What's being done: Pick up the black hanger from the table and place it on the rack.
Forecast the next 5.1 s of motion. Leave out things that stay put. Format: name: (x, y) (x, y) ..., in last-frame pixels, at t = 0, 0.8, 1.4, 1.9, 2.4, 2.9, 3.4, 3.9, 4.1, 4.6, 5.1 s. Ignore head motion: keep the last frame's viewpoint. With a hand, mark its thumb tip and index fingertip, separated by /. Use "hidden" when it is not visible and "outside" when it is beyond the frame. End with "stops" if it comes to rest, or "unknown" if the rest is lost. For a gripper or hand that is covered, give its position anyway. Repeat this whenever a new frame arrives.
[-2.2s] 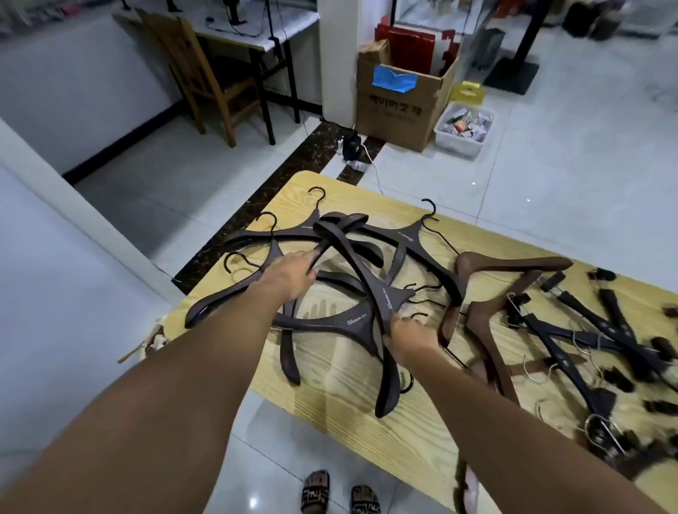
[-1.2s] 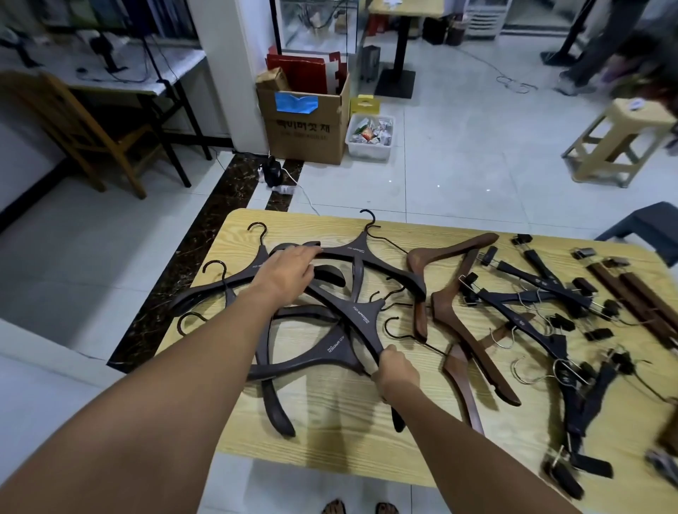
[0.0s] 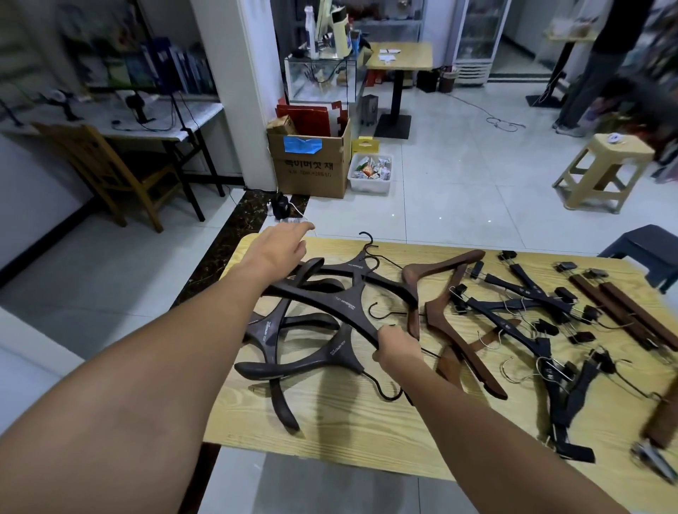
black wide-shoulder hanger: (344, 303) (356, 216) (306, 219) (291, 227) (293, 235) (291, 244) (287, 242) (295, 194) (307, 170) (322, 46) (138, 57)
black wide-shoulder hanger: (265, 329) (265, 329) (265, 329) (265, 329) (265, 320) (266, 325) (275, 302) (271, 257) (267, 238) (221, 183) (104, 197)
left hand: (300, 239)/(310, 222) (291, 241)/(301, 239) (282, 301)/(276, 288) (288, 304)/(277, 292) (279, 317)/(262, 310) (268, 348)/(255, 317) (272, 327)/(270, 291) (271, 277)/(251, 251) (264, 255)/(254, 236) (218, 204)/(204, 169) (93, 217)/(78, 186)
right hand: (381, 351)/(381, 345) (386, 255)/(398, 249) (333, 257)/(344, 257) (320, 258)/(331, 256) (320, 266)/(331, 265) (319, 274)/(327, 271) (317, 273)/(328, 272) (321, 230)/(335, 234) (330, 212)/(346, 217) (347, 123)/(358, 130) (239, 165)/(240, 155)

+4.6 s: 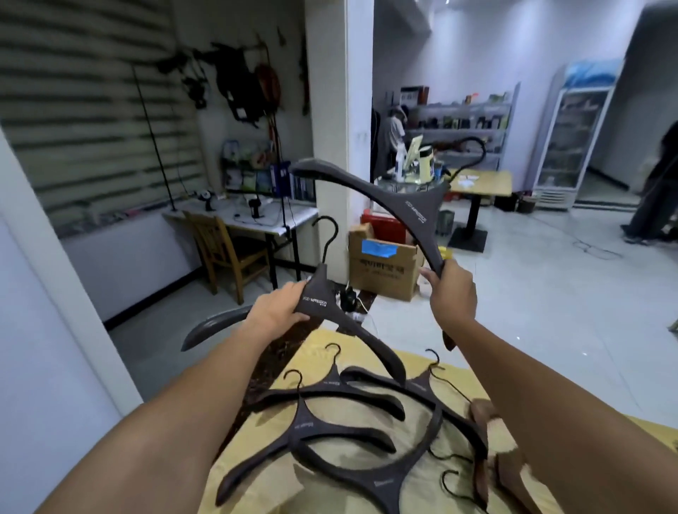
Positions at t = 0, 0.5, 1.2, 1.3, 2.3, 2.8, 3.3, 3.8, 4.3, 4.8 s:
black wide-shoulder hanger: (415, 210) (289, 218) outside outside hidden hidden hidden hidden hidden hidden
black wide-shoulder hanger: (318, 301) (241, 305) outside outside hidden hidden hidden hidden hidden hidden
left hand: (309, 313)/(305, 283) (226, 316)/(223, 291) outside outside unknown
right hand: (428, 266)/(438, 272) (337, 293)/(340, 285) (173, 450)/(187, 414) (113, 509)/(143, 451) unknown

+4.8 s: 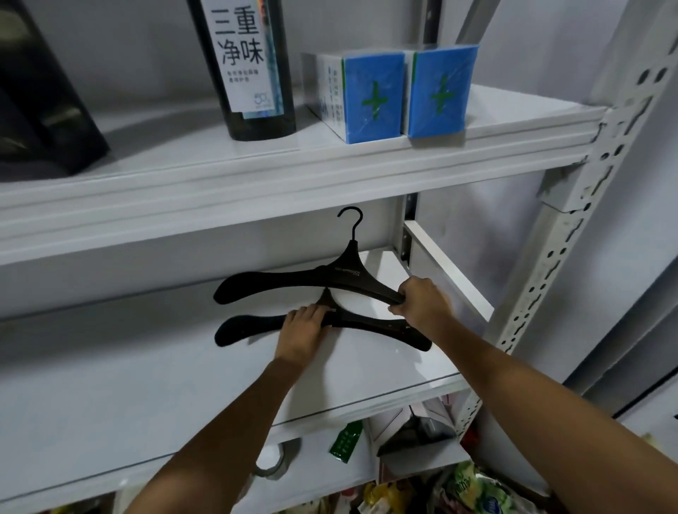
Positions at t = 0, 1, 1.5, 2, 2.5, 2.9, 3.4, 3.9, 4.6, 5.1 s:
black wide-shoulder hanger: (347, 272) (325, 336) (323, 332) (328, 319) (325, 311) (349, 328) (349, 328) (349, 328) hidden hidden
black wide-shoulder hanger: (327, 314) (328, 313) (324, 310) (321, 299) (321, 292) (336, 309) (336, 309) (336, 309) hidden hidden
left hand: (326, 320)/(328, 301) (308, 336)/(296, 309) (304, 350)/(289, 320) (308, 333)/(290, 305) (305, 322)/(291, 298) (328, 299)/(325, 268) (466, 323)/(484, 287) outside unknown
right hand: (391, 308)/(399, 304) (372, 358)/(379, 345) (365, 342)/(352, 306) (357, 328)/(353, 297) (354, 325)/(351, 291) (362, 301)/(360, 270) (491, 334)/(496, 292) outside unknown

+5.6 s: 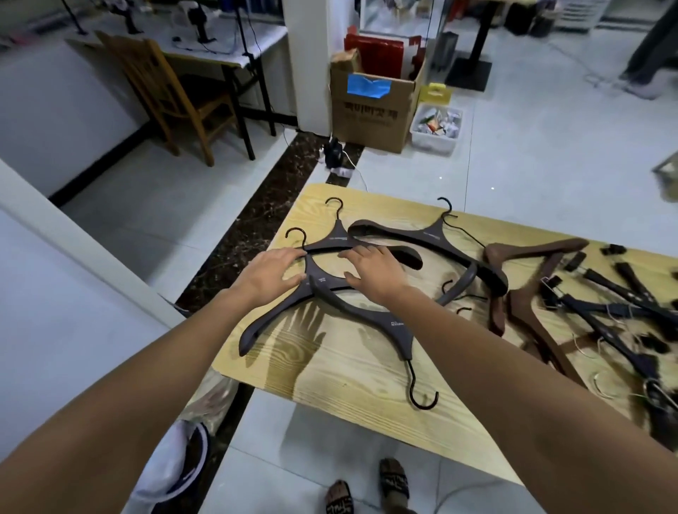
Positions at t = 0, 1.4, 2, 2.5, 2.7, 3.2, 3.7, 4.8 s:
black wide-shoulder hanger: (317, 281) (311, 257) (336, 232) (365, 237) (359, 237) (355, 244) (359, 240) (304, 179)
black wide-shoulder hanger: (338, 240) (338, 240) (338, 240) (338, 240) (338, 240) (335, 236) (335, 240) (250, 174)
left hand: (305, 272)/(305, 248) (293, 234)/(290, 219) (297, 214)/(294, 199) (315, 226)/(311, 215) (323, 227)/(318, 218) (320, 249)/(315, 234) (316, 256)/(308, 253) (215, 206)/(210, 191)
right hand: (344, 270)/(340, 250) (356, 267)/(351, 261) (382, 241)/(381, 235) (403, 249)/(407, 241) (399, 248)/(401, 239) (393, 251)/(394, 242) (396, 247)/(396, 239) (357, 184)/(360, 171)

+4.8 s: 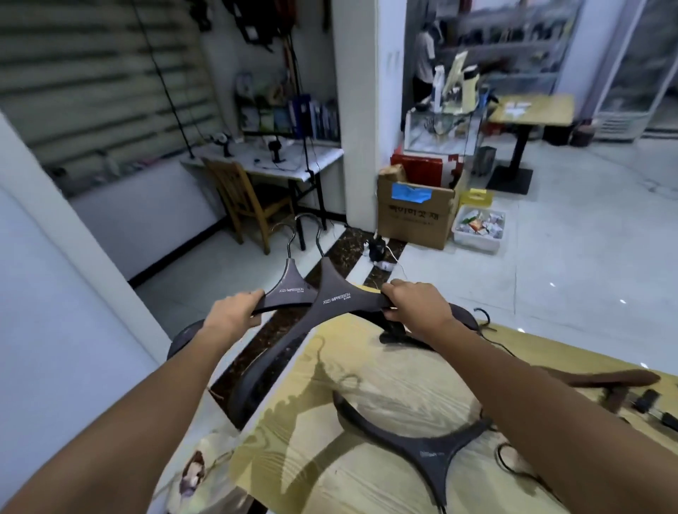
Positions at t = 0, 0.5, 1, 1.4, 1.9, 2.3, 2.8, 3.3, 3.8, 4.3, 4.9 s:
black wide-shoulder hanger: (336, 298) (279, 318) outside hidden hidden hidden hidden hidden hidden hidden hidden
black wide-shoulder hanger: (291, 289) (208, 312) outside hidden hidden hidden hidden hidden hidden hidden hidden
left hand: (259, 315)/(257, 301) (153, 354)/(156, 333) outside unknown
right hand: (383, 305)/(387, 293) (344, 319)/(347, 305) (186, 464)/(207, 436) outside unknown

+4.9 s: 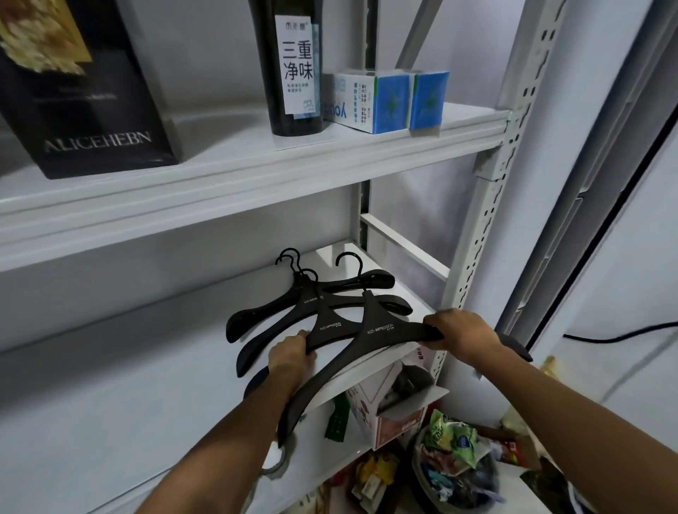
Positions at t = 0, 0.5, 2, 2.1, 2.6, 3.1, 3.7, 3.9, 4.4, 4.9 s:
black wide-shoulder hanger: (379, 327) (367, 330) (91, 378) (82, 382) (114, 364) (118, 352) (125, 351) (125, 351) (125, 351) hidden
left hand: (313, 349)/(306, 334) (322, 351)/(302, 338) (4, 397)/outside outside (19, 385)/(21, 343) (11, 389)/(16, 348) (29, 370)/(38, 333) (52, 355)/(64, 317) (194, 311)/(210, 274) (403, 304)/(419, 268)
right hand: (419, 337)/(424, 329) (407, 335)/(412, 323) (142, 377)/(159, 364) (137, 381)/(153, 367) (158, 362)/(171, 347) (155, 351)/(166, 334) (146, 338)/(148, 314) (146, 333)/(146, 307) (259, 304)/(254, 272) (480, 311)/(478, 278)

